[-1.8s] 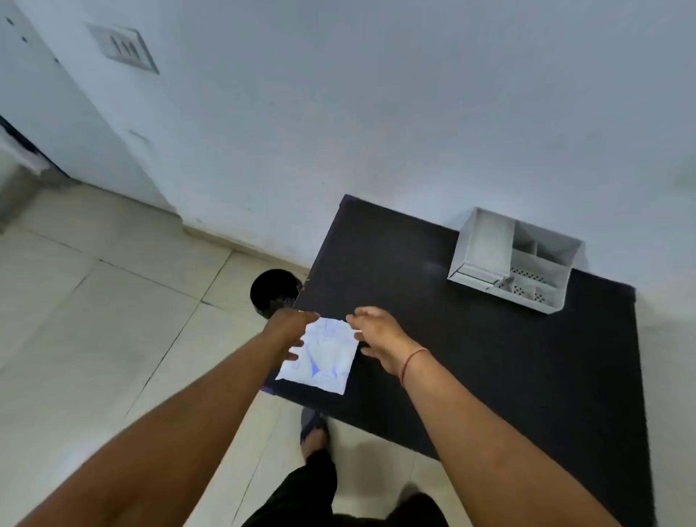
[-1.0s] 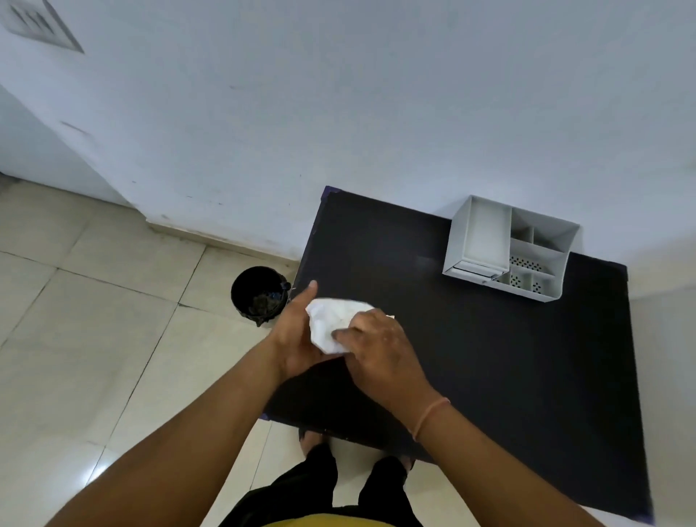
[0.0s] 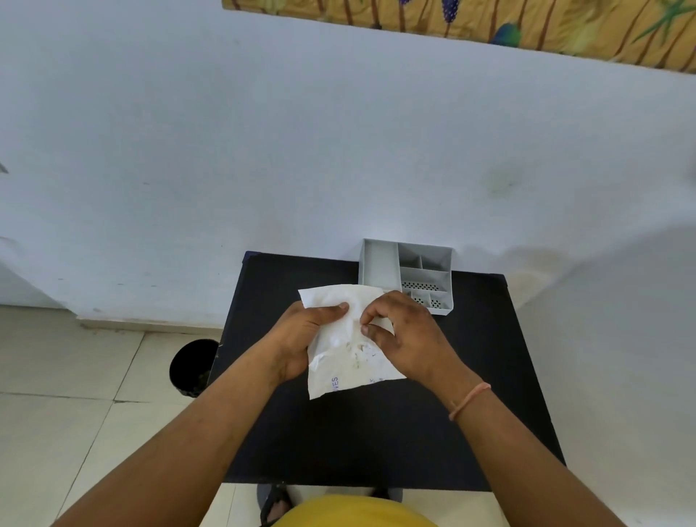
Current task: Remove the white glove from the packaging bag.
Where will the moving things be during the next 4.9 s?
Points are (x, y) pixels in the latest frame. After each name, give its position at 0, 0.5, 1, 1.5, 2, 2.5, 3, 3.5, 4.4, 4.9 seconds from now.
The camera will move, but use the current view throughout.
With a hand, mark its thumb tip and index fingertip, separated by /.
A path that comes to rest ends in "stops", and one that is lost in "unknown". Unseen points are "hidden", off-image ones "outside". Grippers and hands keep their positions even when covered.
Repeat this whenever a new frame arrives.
white packaging bag with blue print: (346, 342) (362, 342) (352, 333) (372, 357) (353, 373) (363, 372) (360, 357) (352, 382) (352, 367) (346, 382)
left hand: (346, 310)/(347, 303) (364, 309)/(366, 307) (350, 302)/(347, 306) (345, 303)/(342, 317) (349, 335)/(357, 344) (374, 347)/(371, 338) (337, 324)/(344, 325) (357, 341)/(364, 346) (324, 351)/(336, 344) (324, 363)/(332, 358)
right hand: (364, 331)/(362, 323) (373, 337)/(376, 329) (387, 361)/(376, 308) (375, 330)/(384, 297) (350, 353)/(366, 308) (355, 359)/(376, 305) (389, 349)/(397, 320) (367, 361)/(355, 368) (406, 383)/(394, 365) unknown

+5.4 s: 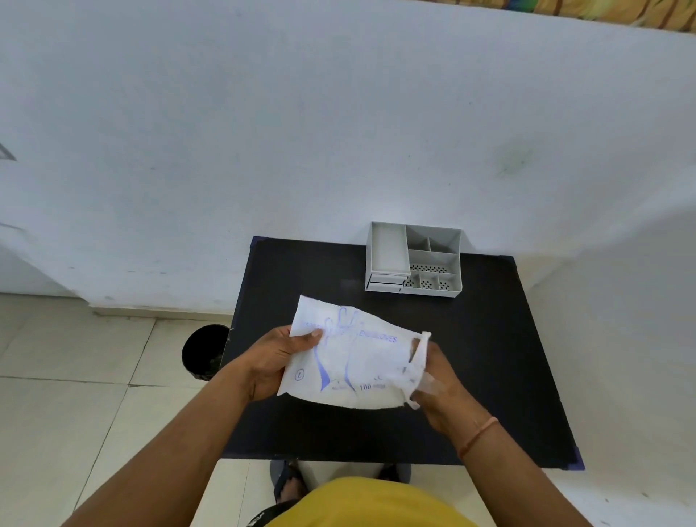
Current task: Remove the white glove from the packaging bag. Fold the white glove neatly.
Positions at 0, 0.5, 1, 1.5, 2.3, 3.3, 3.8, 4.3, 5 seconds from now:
white packaging bag with blue print: (352, 359) (288, 359) (297, 354) stops
white glove: hidden (394, 340) (389, 336) (407, 353) (434, 352) (456, 336) (458, 337) (460, 338) (473, 340)
left hand: (321, 336)/(327, 337) (268, 348)/(263, 350) (358, 343)/(374, 346) (380, 349)/(399, 339) (427, 368)/(419, 339) (451, 352)/(448, 316) (434, 321)/(443, 301) (435, 334)/(444, 319) (445, 316)/(451, 320)
right hand: (387, 346)/(379, 336) (424, 340)/(426, 328) (409, 362)/(401, 346) (422, 362)/(418, 351) (469, 317)/(440, 319) (479, 330)/(463, 315) (482, 330)/(466, 321) (479, 329)/(470, 296) (496, 340)/(474, 316)

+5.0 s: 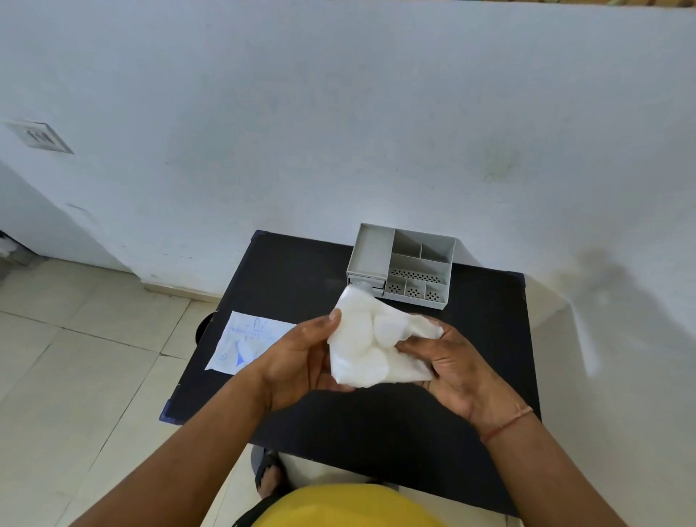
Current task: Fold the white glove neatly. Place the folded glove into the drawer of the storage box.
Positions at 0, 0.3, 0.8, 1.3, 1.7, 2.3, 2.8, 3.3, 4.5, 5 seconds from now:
white glove: (375, 343) (372, 345) (371, 340) (349, 329) (347, 302) (360, 306) (402, 326) (398, 316) (382, 303) (383, 299)
grey storage box drawer: (370, 290) (370, 290) (370, 290) (370, 290) (370, 290) (370, 290) (370, 290) (369, 286) (359, 290) (353, 292)
left hand: (337, 313)/(364, 320) (359, 328)/(359, 286) (352, 330)/(358, 333) (340, 317)/(347, 303) (334, 284)/(335, 295) (350, 249)/(357, 273) (351, 307)/(364, 297) (357, 279)/(358, 273) (340, 300)/(344, 299) (335, 306)/(337, 299)
right hand: (396, 346)/(389, 320) (387, 347)/(381, 322) (382, 336)/(378, 313) (358, 323)/(359, 311) (356, 301)/(363, 293) (365, 320)/(370, 312) (405, 342)/(408, 333) (402, 331)/(405, 324) (381, 314)/(386, 309) (380, 310)/(385, 306)

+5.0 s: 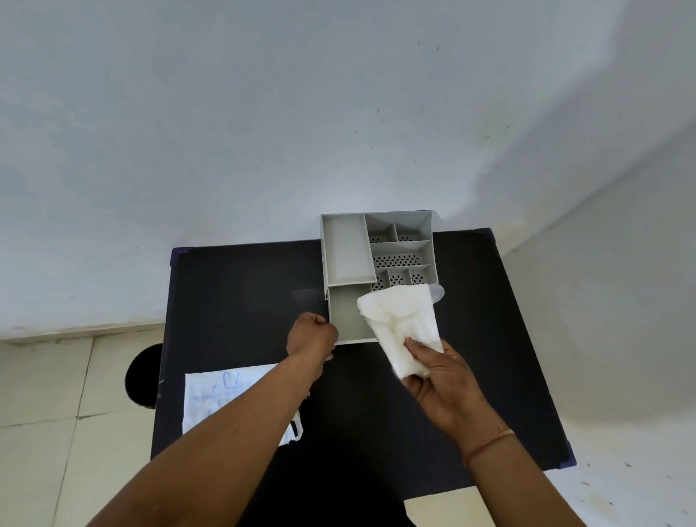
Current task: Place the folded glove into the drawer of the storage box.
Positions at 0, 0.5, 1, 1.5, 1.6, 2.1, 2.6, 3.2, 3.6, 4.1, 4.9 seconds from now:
white glove: (402, 326) (368, 310) (363, 301) (367, 299) (366, 300) (366, 299) (361, 302) (365, 301) (362, 300) (368, 293) (368, 293)
grey storage box drawer: (350, 315) (360, 320) (360, 320) (360, 320) (360, 320) (360, 320) (360, 320) (360, 320) (360, 320) (358, 317) (355, 295)
left hand: (328, 335)/(328, 325) (350, 325)/(343, 318) (339, 322)/(334, 300) (337, 322)/(336, 306) (337, 329)/(339, 308) (338, 335)/(338, 310) (346, 322)/(341, 294) (363, 329)/(350, 305) (348, 346)/(353, 326) (350, 343)/(347, 335) (336, 304)/(335, 303)
right hand: (405, 343)/(405, 331) (367, 329)/(365, 321) (368, 316)/(370, 314) (373, 318)/(377, 302) (368, 328)/(364, 299) (373, 309)/(367, 298) (357, 324)/(351, 284) (373, 320)/(358, 289) (380, 341)/(365, 319) (378, 350)/(367, 334) (372, 300)/(377, 297)

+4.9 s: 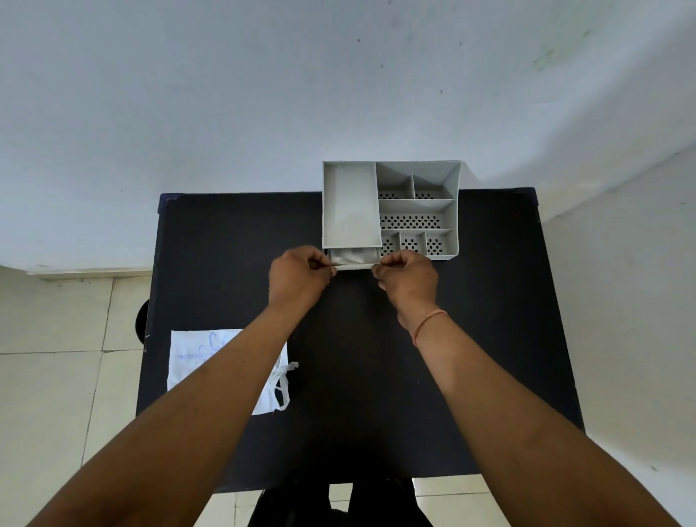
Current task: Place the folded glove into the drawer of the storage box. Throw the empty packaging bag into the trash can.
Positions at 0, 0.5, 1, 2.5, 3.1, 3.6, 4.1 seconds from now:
white packaging bag with blue print: (209, 359) (209, 359) (209, 359) (102, 517) outside outside (25, 309)
left hand: (332, 271)/(330, 270) (328, 252)/(319, 255) (267, 292)/(258, 291) outside/(98, 498) outside outside outside
right hand: (375, 269)/(380, 265) (372, 256)/(381, 253) (317, 294)/(324, 294) outside/(103, 475) outside outside (28, 314)/(30, 311)

